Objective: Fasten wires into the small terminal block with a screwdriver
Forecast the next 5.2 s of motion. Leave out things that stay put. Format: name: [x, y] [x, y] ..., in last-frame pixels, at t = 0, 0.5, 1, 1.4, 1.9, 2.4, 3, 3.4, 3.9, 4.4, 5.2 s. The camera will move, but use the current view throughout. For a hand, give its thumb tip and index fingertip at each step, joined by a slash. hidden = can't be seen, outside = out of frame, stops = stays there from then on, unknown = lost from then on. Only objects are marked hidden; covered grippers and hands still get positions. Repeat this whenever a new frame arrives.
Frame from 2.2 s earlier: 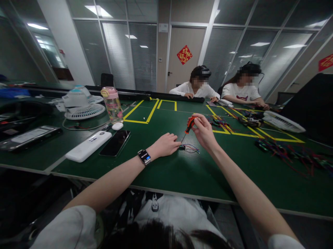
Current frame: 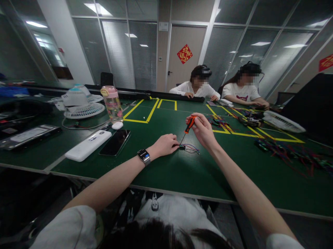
right hand: [195, 118]/[193, 116] [192, 120]/[191, 118] [194, 119]/[192, 117] [196, 118]/[192, 116] [193, 118]/[189, 115] [192, 118]/[187, 113] [193, 117]/[188, 115] [193, 117]/[189, 113] [194, 118]/[190, 113] [190, 120]/[185, 118] [192, 119]/[189, 119]

